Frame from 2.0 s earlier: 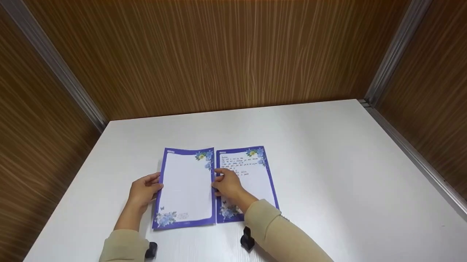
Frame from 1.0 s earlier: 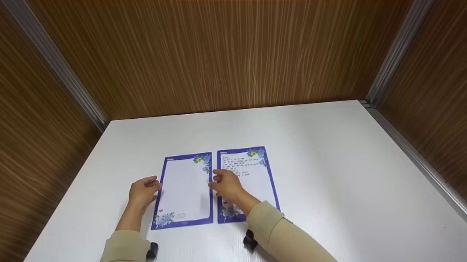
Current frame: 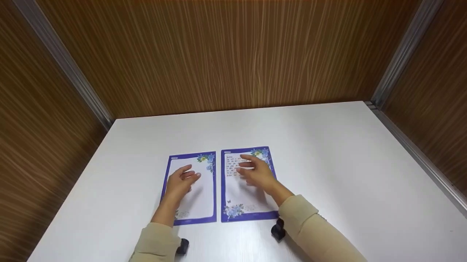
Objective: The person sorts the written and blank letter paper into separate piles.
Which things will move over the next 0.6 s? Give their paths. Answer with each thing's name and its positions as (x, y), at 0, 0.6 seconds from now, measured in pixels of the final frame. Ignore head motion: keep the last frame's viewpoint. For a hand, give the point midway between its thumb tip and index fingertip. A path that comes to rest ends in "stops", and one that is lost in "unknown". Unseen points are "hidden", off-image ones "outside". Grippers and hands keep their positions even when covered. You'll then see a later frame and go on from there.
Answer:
left hand: (199, 168) (221, 170)
right hand: (243, 160) (264, 156)

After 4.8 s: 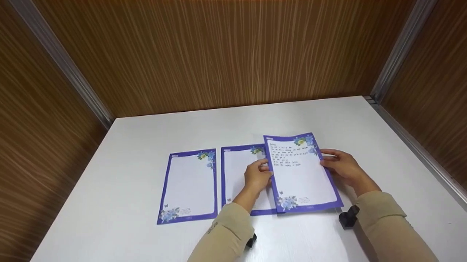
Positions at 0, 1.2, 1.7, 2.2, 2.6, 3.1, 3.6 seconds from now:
handwritten purple-bordered letter paper: (298, 172) (309, 174) stops
left hand: (274, 165) (284, 168) (286, 168) (281, 161) (264, 155) (244, 154) (229, 156)
right hand: (324, 154) (333, 156) (339, 156) (338, 149) (333, 144) (318, 144) (299, 147)

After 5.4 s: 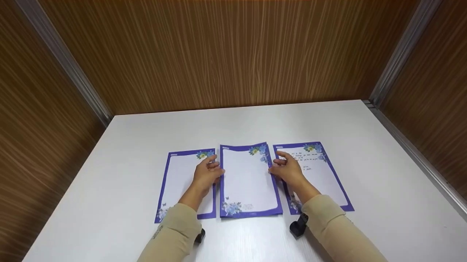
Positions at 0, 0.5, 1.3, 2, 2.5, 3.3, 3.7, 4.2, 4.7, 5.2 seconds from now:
blank purple-bordered letter paper: (247, 178) (245, 176) (228, 177) (213, 178) (203, 180) (190, 182) stops
left hand: (224, 162) (222, 166) (206, 167) (191, 169) (181, 170) (169, 172) (167, 171) (166, 172) (165, 171) (170, 168)
right hand: (277, 159) (273, 162) (256, 164) (242, 165) (233, 166) (220, 168) (219, 168) (219, 167) (221, 167) (223, 164)

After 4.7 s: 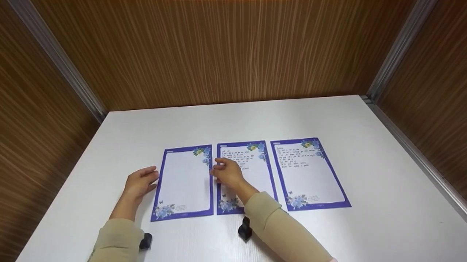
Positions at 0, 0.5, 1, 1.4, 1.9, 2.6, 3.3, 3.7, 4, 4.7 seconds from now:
left hand: (160, 169) (166, 165) (183, 164) (197, 163) (214, 162) (221, 161) (221, 161) (221, 162) (223, 165) (229, 164)
right hand: (217, 164) (220, 160) (230, 158) (240, 156) (255, 152) (276, 150) (278, 153) (273, 155) (272, 156) (279, 156)

